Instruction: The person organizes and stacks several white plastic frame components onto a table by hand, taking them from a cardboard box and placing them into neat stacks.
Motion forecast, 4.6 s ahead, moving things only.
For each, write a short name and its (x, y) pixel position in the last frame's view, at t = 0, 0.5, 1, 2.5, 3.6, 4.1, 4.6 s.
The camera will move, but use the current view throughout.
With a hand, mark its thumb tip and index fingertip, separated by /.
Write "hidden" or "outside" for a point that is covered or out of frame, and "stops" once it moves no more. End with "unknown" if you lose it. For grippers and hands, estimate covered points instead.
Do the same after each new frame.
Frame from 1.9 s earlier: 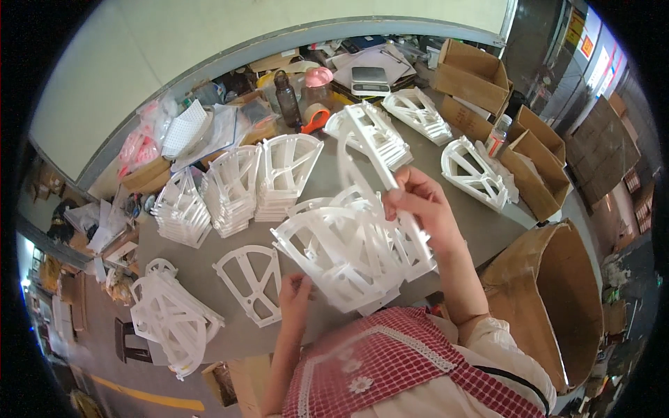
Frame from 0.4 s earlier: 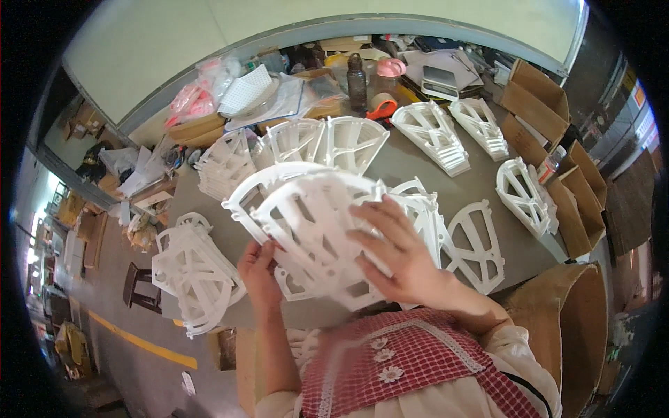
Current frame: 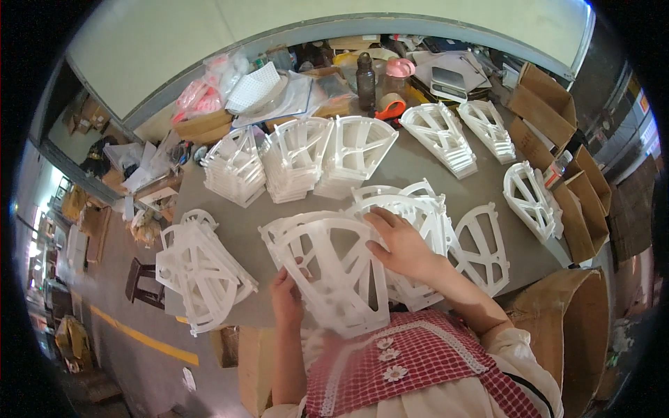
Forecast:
white fan-shaped plastic frame: (332, 270) (332, 274) (322, 270) (296, 262) stops
white fan-shaped plastic frame: (326, 268) (331, 273) (323, 269) (299, 263) hidden hidden hidden
white fan-shaped plastic frame: hidden hidden hidden (418, 233) (404, 234) (409, 209) (409, 245)
left hand: (295, 272)/(299, 261) (291, 276)/(295, 268) (289, 282)/(296, 274) (285, 298)/(282, 289) (284, 296)/(277, 290) (341, 266)/(338, 253) (361, 245)/(359, 237)
right hand: (374, 243)/(370, 215) (378, 226)/(371, 213) (376, 230)/(369, 218) (324, 230)/(324, 230) (382, 259)/(385, 248) (458, 206)/(456, 204) (447, 246)/(452, 241)

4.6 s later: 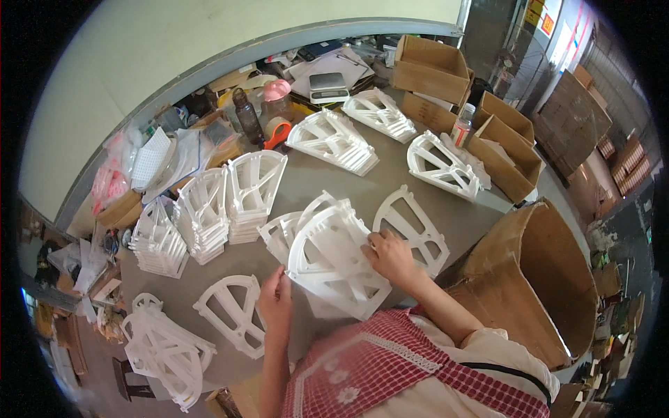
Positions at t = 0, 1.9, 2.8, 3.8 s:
white fan-shaped plastic frame: (334, 259) (410, 228) stops
white fan-shaped plastic frame: hidden (333, 243) (328, 245) (273, 287)
left hand: (286, 278)/(282, 270) (291, 284)/(283, 269) (290, 270)/(282, 267) (231, 294)/(238, 288)
right hand: (368, 247)/(373, 239) (361, 235)/(362, 228) (311, 282)/(312, 268) (309, 267)/(310, 263)

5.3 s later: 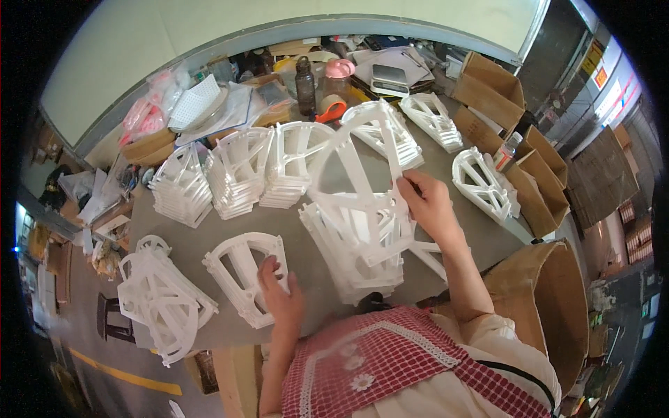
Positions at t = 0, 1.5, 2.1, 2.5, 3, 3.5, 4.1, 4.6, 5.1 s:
white fan-shaped plastic frame: (364, 186) (318, 230) (384, 232) (430, 229) (433, 234) (439, 234) stops
left hand: (291, 277)/(276, 258) (297, 270)/(297, 265) (372, 281)/(369, 277) (368, 272)/(368, 265) (347, 272)/(342, 267) (322, 230)/(302, 205) (322, 233)/(300, 207) (319, 242)/(300, 209) (318, 242)/(302, 211)
right hand: (399, 189)/(398, 190) (389, 245)/(384, 245) (419, 242)/(421, 232) (454, 230)/(453, 221) (458, 232)/(457, 218) (381, 261)/(384, 233) stops

